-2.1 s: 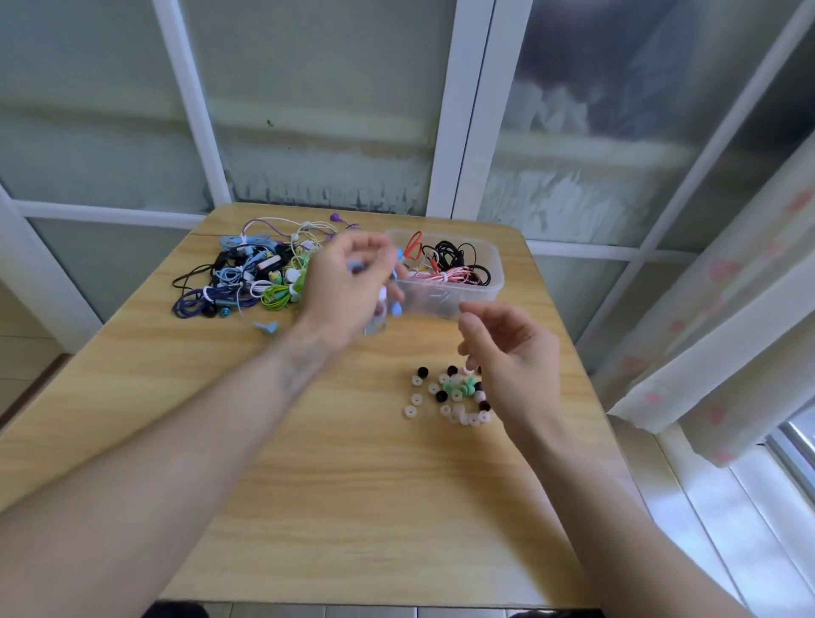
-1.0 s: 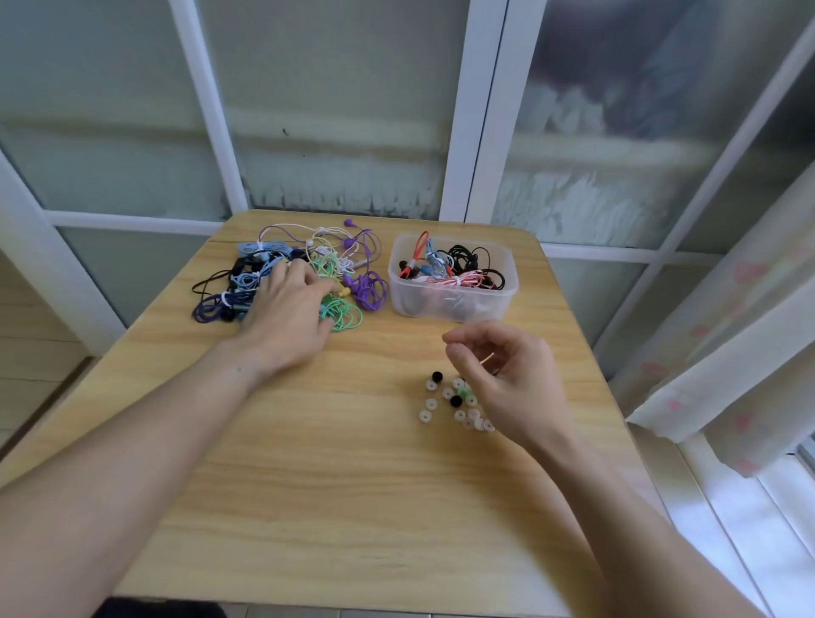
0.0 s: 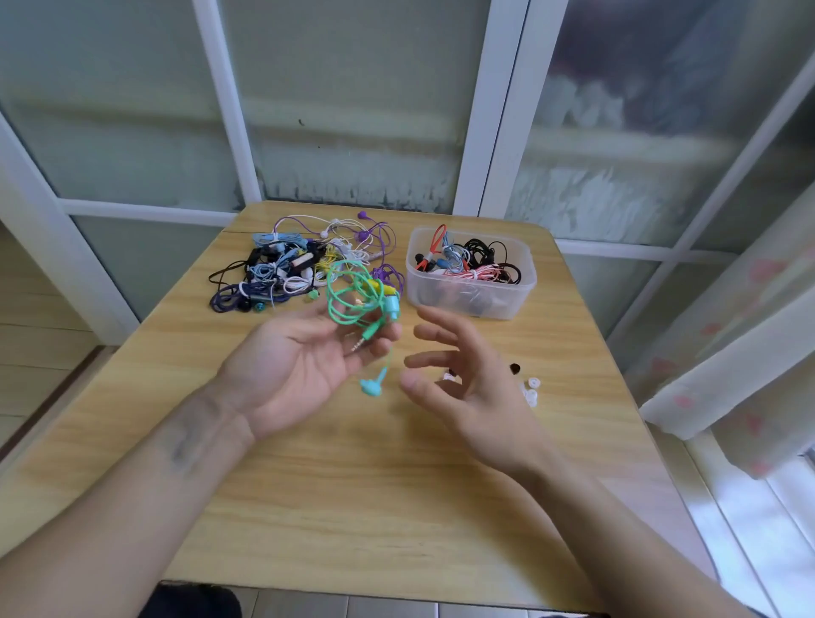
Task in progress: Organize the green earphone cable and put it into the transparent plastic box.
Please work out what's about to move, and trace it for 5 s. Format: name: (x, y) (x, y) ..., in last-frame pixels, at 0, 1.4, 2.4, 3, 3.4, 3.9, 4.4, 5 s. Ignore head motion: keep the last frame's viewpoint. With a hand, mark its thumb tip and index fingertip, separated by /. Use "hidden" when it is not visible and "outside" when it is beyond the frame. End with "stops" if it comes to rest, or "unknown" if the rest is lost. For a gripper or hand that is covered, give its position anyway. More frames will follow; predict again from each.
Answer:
mint green earphones: (359, 298) (394, 396) (402, 427) (395, 418) (390, 427) (390, 418) (378, 396) (374, 394)
green silicone ear tip: (502, 382) (502, 382) (502, 382) (502, 382) (496, 378) (473, 363) (429, 377) (428, 381)
left hand: (353, 319)/(390, 302) (395, 363)/(422, 376) (424, 405)/(430, 392) (418, 389)/(418, 385) (414, 394)/(427, 397) (418, 388)/(423, 379) (418, 381)/(422, 370) (419, 381)/(423, 369)
right hand: (402, 379)/(415, 313) (405, 399)/(416, 390) (431, 387)/(438, 382) (505, 347)/(493, 339) (499, 374)/(504, 380) (478, 365)/(483, 365) (434, 391)/(440, 376) (437, 393)/(434, 372)

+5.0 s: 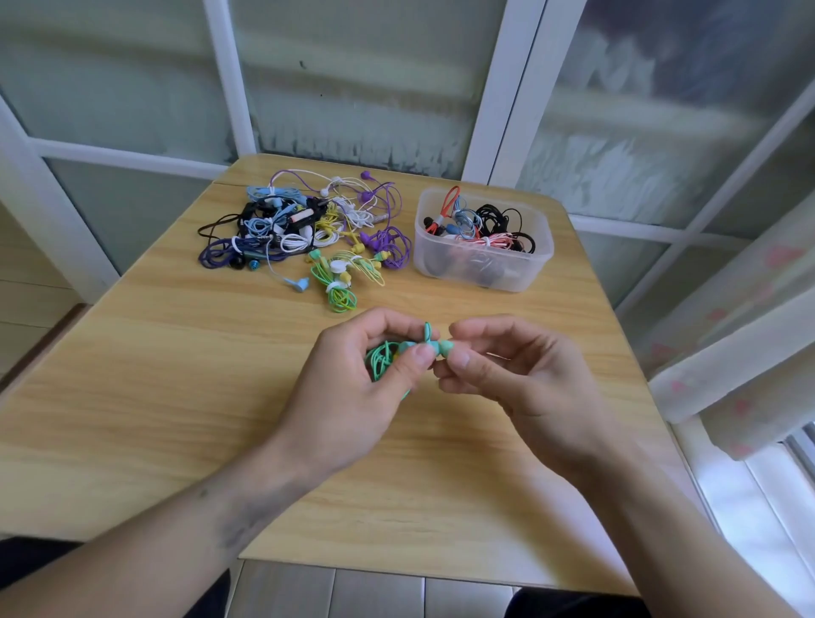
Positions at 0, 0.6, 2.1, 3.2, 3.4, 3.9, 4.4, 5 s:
mint green earphones: (388, 357) (390, 375) (403, 393) (398, 383) (396, 384) (406, 399) (403, 398) (423, 369)
green silicone ear tip: (446, 348) (440, 386) (424, 384) (440, 370) (436, 379) (434, 401) (433, 386) (434, 366)
left hand: (433, 348)/(436, 336) (426, 375)/(435, 375) (412, 381)/(405, 382) (428, 366)/(425, 367) (422, 380)/(421, 382) (418, 398)/(419, 397) (429, 390)/(422, 379) (401, 357)/(421, 358)
right hand: (455, 361)/(449, 339) (446, 404)/(436, 386) (423, 394)/(425, 381) (449, 373)/(436, 363) (444, 383)/(431, 377) (439, 403)/(442, 385) (438, 394)/(442, 387) (441, 369)/(418, 363)

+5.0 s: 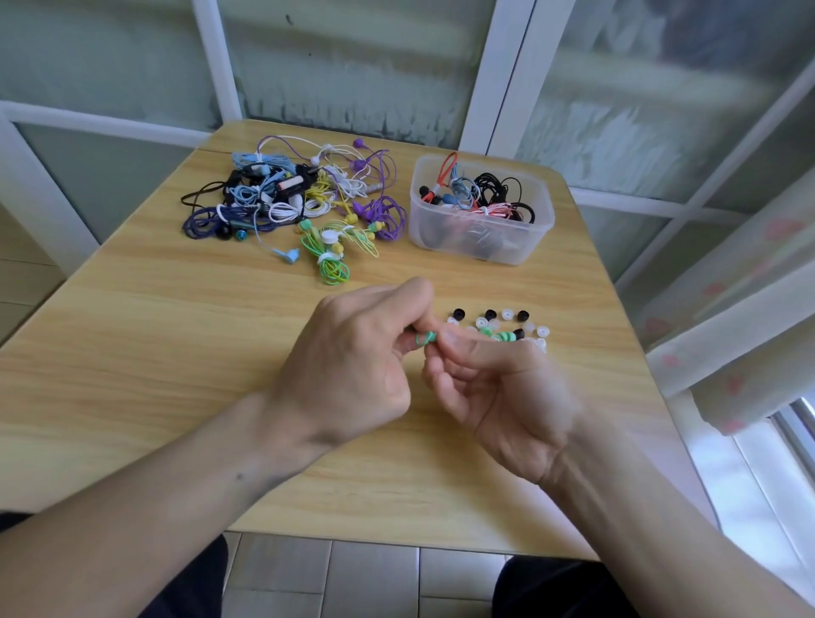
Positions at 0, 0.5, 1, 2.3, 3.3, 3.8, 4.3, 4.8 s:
mint green earphones: (419, 339) (391, 326) (389, 338) (391, 352) (395, 373) (381, 326) (393, 327) (394, 329)
green silicone ear tip: (430, 336) (427, 328) (430, 332) (435, 360) (421, 367) (410, 316) (430, 322) (428, 325)
left hand: (395, 327)/(417, 328) (416, 325)/(416, 315) (425, 331)/(420, 321) (424, 352)/(413, 347) (409, 372)/(397, 352) (406, 321)/(395, 325) (415, 321)/(415, 319) (416, 324)/(416, 325)
right hand: (438, 339)/(413, 333) (431, 337)/(425, 312) (434, 338)/(433, 320) (437, 374)/(431, 363) (424, 365)/(426, 364) (419, 321)/(414, 317) (432, 329)/(427, 319) (437, 332)/(431, 325)

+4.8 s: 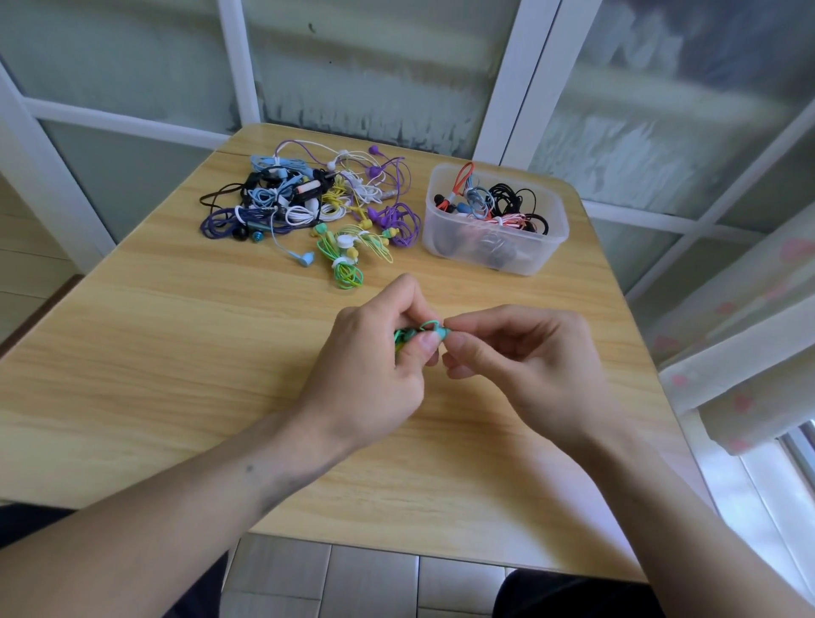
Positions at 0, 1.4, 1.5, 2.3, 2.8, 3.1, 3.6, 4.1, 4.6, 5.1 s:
mint green earphones: (409, 335) (413, 371) (414, 372) (424, 377) (429, 373) (423, 359) (420, 354) (418, 358) (423, 369) (419, 365)
green silicone ear tip: (443, 333) (444, 321) (443, 322) (446, 319) (449, 327) (442, 309) (439, 316) (438, 322) (446, 337) (438, 327)
green silicone ear tip: hidden (519, 346) (517, 345) (482, 340) (468, 343) (480, 332) (469, 343) (462, 354) stops
left hand: (431, 331)/(431, 332) (441, 323)/(447, 318) (441, 324)/(448, 319) (452, 366)/(466, 322) (473, 353)/(460, 315) (449, 331)/(450, 297) (451, 344)/(448, 304) (455, 350)/(448, 314) (454, 361)/(462, 332) (446, 343)/(450, 316)
right hand: (452, 340)/(446, 333) (524, 341)/(522, 339) (517, 345)/(520, 345) (476, 354)/(483, 338) (466, 351)/(465, 347) (483, 349)/(487, 331) (477, 355)/(475, 335) (470, 368)/(478, 349) (464, 361)/(469, 347) (462, 359)/(463, 351)

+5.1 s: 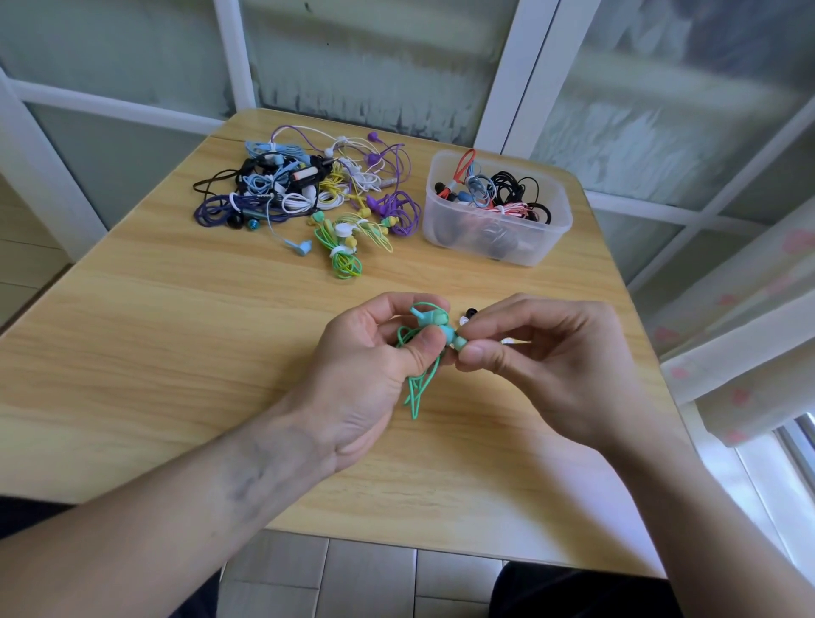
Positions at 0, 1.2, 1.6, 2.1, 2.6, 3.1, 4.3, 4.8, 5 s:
mint green earphones: (420, 357) (419, 360) (412, 359) (415, 340) (426, 358) (425, 366) (412, 337) (405, 332) (403, 332)
green silicone ear tip: (460, 344) (460, 348) (446, 350) (456, 317) (473, 323) (474, 328) (469, 334) (459, 321) (462, 320)
left hand: (447, 334)/(451, 307) (449, 341)/(452, 316) (439, 340)/(448, 320) (460, 333)/(466, 278) (459, 316)/(452, 324) (460, 320)/(458, 327) (457, 319)/(457, 320) (444, 310)/(439, 315) (444, 311)/(439, 316)
right hand: (464, 350)/(466, 342) (463, 350)/(461, 342) (448, 354)/(452, 349) (468, 331)/(452, 317) (482, 330)/(473, 315) (483, 336)/(472, 331) (483, 347)/(450, 327) (471, 329)/(462, 314) (472, 328)/(463, 310)

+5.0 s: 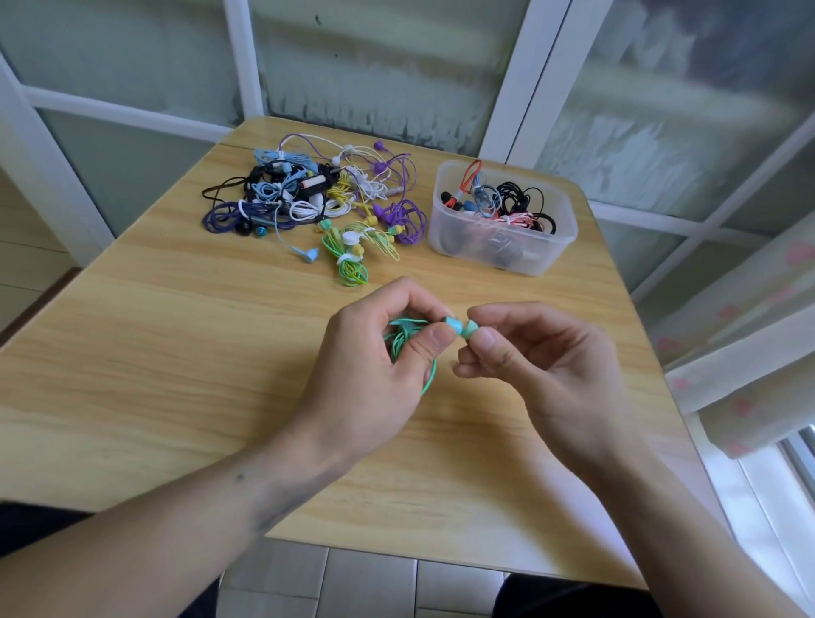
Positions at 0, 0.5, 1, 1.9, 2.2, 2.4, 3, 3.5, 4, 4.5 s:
mint green earphones: (411, 342) (421, 352) (413, 345) (417, 355) (421, 357) (422, 358) (428, 371) stops
green silicone ear tip: (470, 330) (473, 350) (467, 337) (469, 345) (464, 336) (467, 334) (474, 352) (471, 355) (478, 368) (473, 357)
left hand: (452, 321)/(448, 325) (462, 334)/(455, 338) (452, 329)/(447, 335) (458, 341)/(443, 348) (445, 330)/(435, 339) (446, 328)/(437, 340) (457, 342)/(448, 350) (455, 344)/(446, 351) (463, 352)/(451, 360) (456, 346)/(453, 352)
right hand: (481, 338)/(471, 320) (483, 358)/(468, 341) (468, 344)/(466, 347) (467, 362)/(470, 349) (467, 348)/(460, 324) (468, 347)/(461, 326) (475, 376)/(478, 350) (471, 380)/(472, 358) (482, 391)/(479, 368) (479, 379)/(472, 359)

